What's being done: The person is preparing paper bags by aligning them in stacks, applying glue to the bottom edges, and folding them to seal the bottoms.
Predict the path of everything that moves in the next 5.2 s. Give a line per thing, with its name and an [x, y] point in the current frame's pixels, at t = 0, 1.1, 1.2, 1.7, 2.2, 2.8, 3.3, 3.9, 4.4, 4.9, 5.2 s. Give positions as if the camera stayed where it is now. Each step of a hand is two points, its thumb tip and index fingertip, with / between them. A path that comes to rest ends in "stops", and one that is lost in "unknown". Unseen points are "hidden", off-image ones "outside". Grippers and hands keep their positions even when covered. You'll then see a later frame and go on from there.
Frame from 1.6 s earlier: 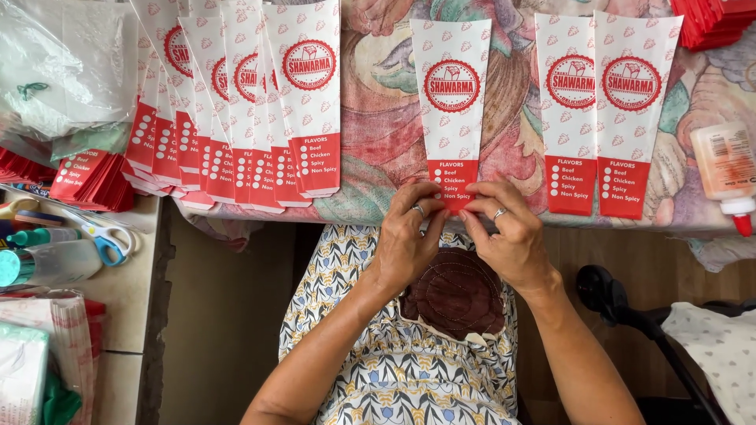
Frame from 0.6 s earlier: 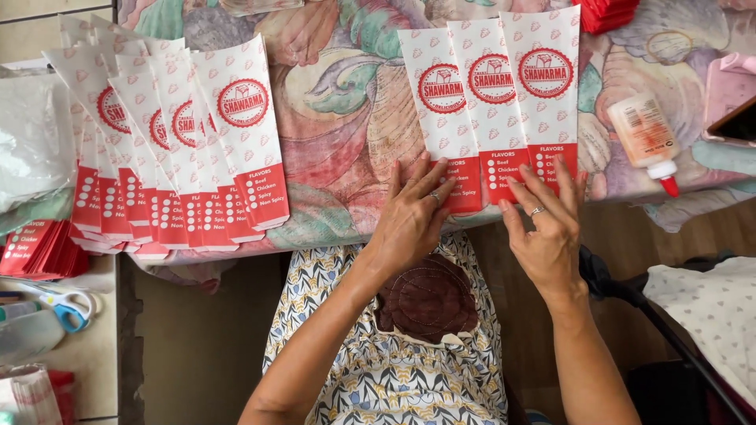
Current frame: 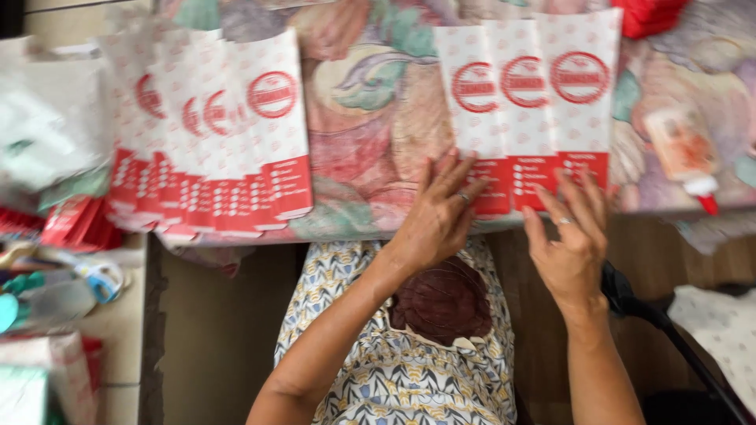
red and white shawarma paper bag: [275, 122] [416, 127] [415, 127] [413, 129] [413, 131] [427, 129] stops
red and white shawarma paper bag: hidden [273, 130] [273, 130] [273, 130] [273, 130] [273, 130] [277, 132] [386, 130] [385, 130] [382, 135] [379, 137]
left hand: [471, 212]/[487, 179] [411, 235]/[410, 220] [412, 231]/[410, 220] [410, 218]/[409, 216] [402, 218]/[410, 198] [428, 219]/[437, 193] [297, 211]/[298, 169] [401, 200]/[398, 180] [392, 232]/[391, 221] [391, 220]/[389, 214] [380, 223]/[385, 215]
right hand: [525, 209]/[539, 189] [418, 233]/[420, 218] [420, 231]/[423, 218] [422, 219]/[427, 219] [433, 220]/[425, 211] [479, 216]/[481, 194] [443, 223]/[439, 204] [439, 223]/[438, 203] [407, 231]/[405, 220] [402, 221]/[407, 219] [404, 225]/[401, 221]

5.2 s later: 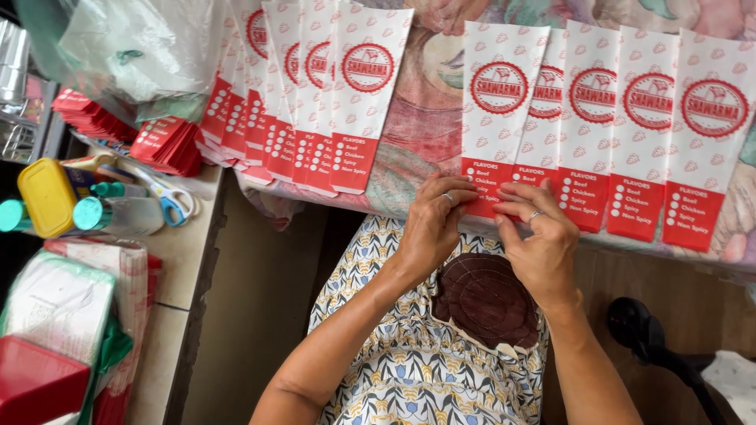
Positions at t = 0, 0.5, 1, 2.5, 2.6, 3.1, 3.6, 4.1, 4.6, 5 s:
red and white shawarma paper bag: [361, 99] [411, 107] [455, 110] stops
red and white shawarma paper bag: [314, 97] [314, 97] [314, 97] [314, 97] [314, 97] [355, 104] [391, 104] [386, 107] [382, 109] [384, 113]
left hand: [467, 206]/[476, 199] [450, 198]/[418, 152] [467, 210]/[451, 161] [432, 196]/[434, 186] [419, 196]/[430, 185] [398, 174]/[382, 145] [411, 183]/[409, 154] [391, 208]/[393, 181] [384, 199]/[385, 191] [378, 191]/[384, 181]
right hand: [494, 213]/[495, 208] [493, 217]/[484, 199] [503, 218]/[489, 199] [448, 203]/[450, 200] [450, 205]/[450, 199] [452, 211]/[438, 194] [453, 210]/[441, 192] [398, 209]/[396, 191] [397, 204]/[402, 201] [399, 199]/[401, 197]

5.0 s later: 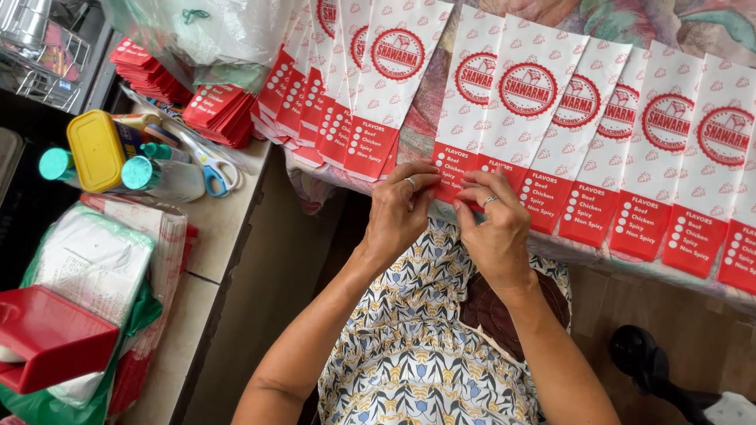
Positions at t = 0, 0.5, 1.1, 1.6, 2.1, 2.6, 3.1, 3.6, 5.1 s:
red and white shawarma paper bag: [386, 86] [382, 85] [323, 38] [421, 81] [433, 90] [430, 91] [432, 89] [434, 91] [446, 99]
red and white shawarma paper bag: hidden hidden hidden [356, 43] [356, 43] [356, 43] [356, 43] [356, 43] [386, 79]
stack of shawarma paper bags: [334, 71] [334, 70] [323, 51] [332, 60] stops
left hand: [434, 188]/[442, 179] [411, 147]/[398, 114] [325, 81]/[328, 58] [446, 144]/[430, 129] [439, 157]/[444, 132] [409, 193]/[411, 172] [404, 188]/[408, 173] [404, 176]/[404, 173] [414, 135]/[384, 122]
right hand: [455, 199]/[459, 198] [457, 202]/[459, 193] [458, 200]/[460, 191] [457, 196]/[459, 190] [459, 196]/[456, 180] [433, 193]/[438, 175] [413, 191]/[418, 179] [415, 180]/[420, 182] [417, 186]/[414, 173]

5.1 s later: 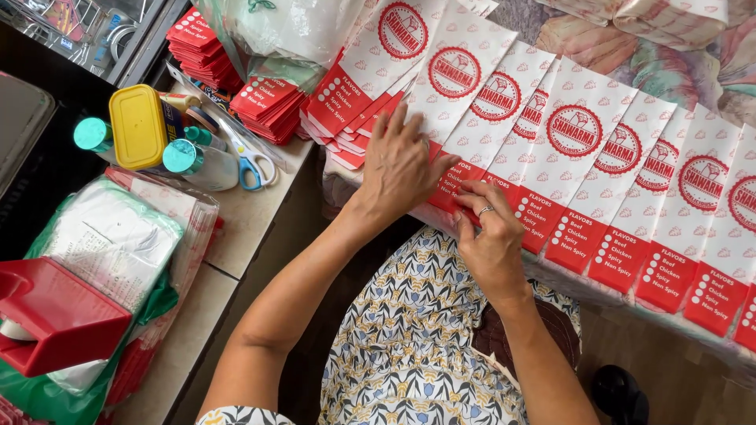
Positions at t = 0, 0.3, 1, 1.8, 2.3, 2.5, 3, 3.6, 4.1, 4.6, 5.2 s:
red and white shawarma paper bag: [441, 100] [448, 105] [448, 104] [447, 106] [471, 118] [479, 108] stops
left hand: [457, 159]/[426, 140] [428, 172]/[434, 142] [402, 193]/[409, 179] [411, 187]/[405, 176] [409, 184]/[430, 179] [457, 201]/[473, 196] outside outside/[744, 311] [737, 332]/[754, 308] [717, 336]/[741, 306] [743, 330]/outside
right hand: [455, 209]/[455, 197] [456, 213]/[452, 196] [408, 201]/[417, 188] [416, 187]/[424, 185] [446, 199]/[439, 179] [557, 230]/[578, 211] outside outside outside outside outside

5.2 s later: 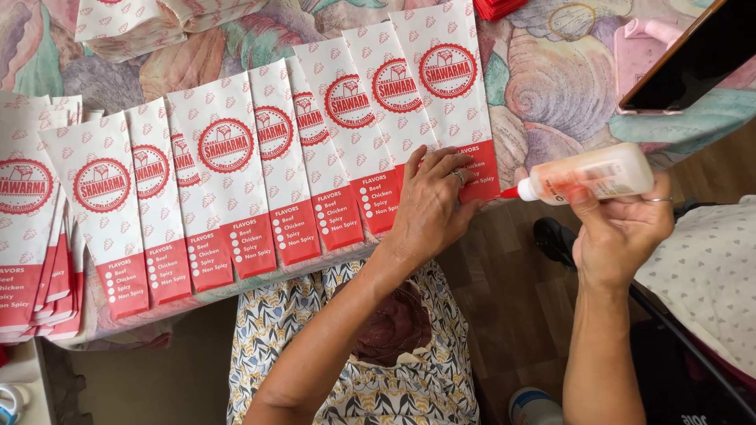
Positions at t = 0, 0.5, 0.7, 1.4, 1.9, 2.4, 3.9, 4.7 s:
glue bottle with red nozzle: [586, 176] [595, 177] [594, 178] [592, 179] [551, 180] [587, 179] [506, 190] [521, 190]
left hand: [476, 203]/[472, 176] [470, 191]/[468, 186] [466, 191]/[466, 183] [482, 194]/[470, 182] [451, 185]/[472, 180] [454, 175]/[463, 181] [421, 205]/[419, 198] [389, 208]/[385, 208]
right hand: [573, 185]/[620, 175] [584, 187]/[628, 172] [583, 189]/[628, 171] [584, 190]/[628, 174] [541, 191]/[578, 178] [580, 185]/[610, 169] [498, 201]/[533, 191] [516, 200]/[552, 173]

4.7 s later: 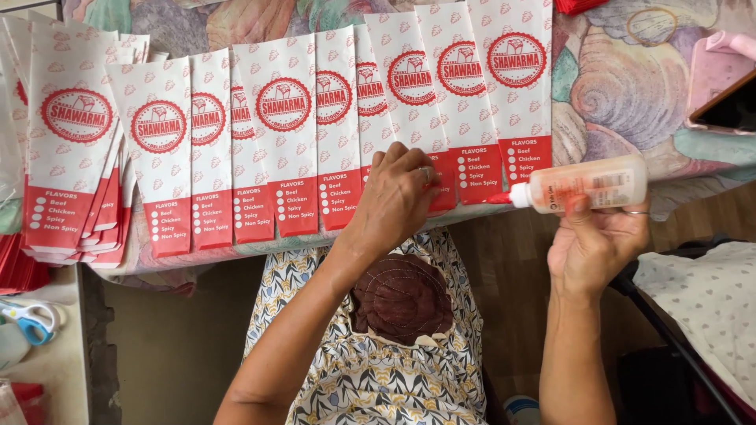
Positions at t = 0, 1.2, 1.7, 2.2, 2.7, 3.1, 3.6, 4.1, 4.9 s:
glue bottle with red nozzle: [581, 187] [497, 187] [545, 186] [462, 186] [475, 184] [439, 187] [485, 187] [399, 187] [407, 189]
left hand: [441, 187]/[436, 187] [420, 195]/[434, 188] [408, 184]/[429, 181] [384, 227]/[387, 199] [388, 220]/[386, 196] [379, 199]/[390, 196] [363, 191]/[375, 184] [343, 236]/[341, 207] [343, 216]/[345, 204]
right hand: [575, 196]/[615, 174] [487, 198]/[521, 184] [538, 195]/[578, 177] [455, 201]/[486, 179] [465, 199]/[501, 175] [432, 203]/[462, 179] [480, 198]/[523, 166] [394, 203]/[419, 177] [401, 202]/[429, 180]

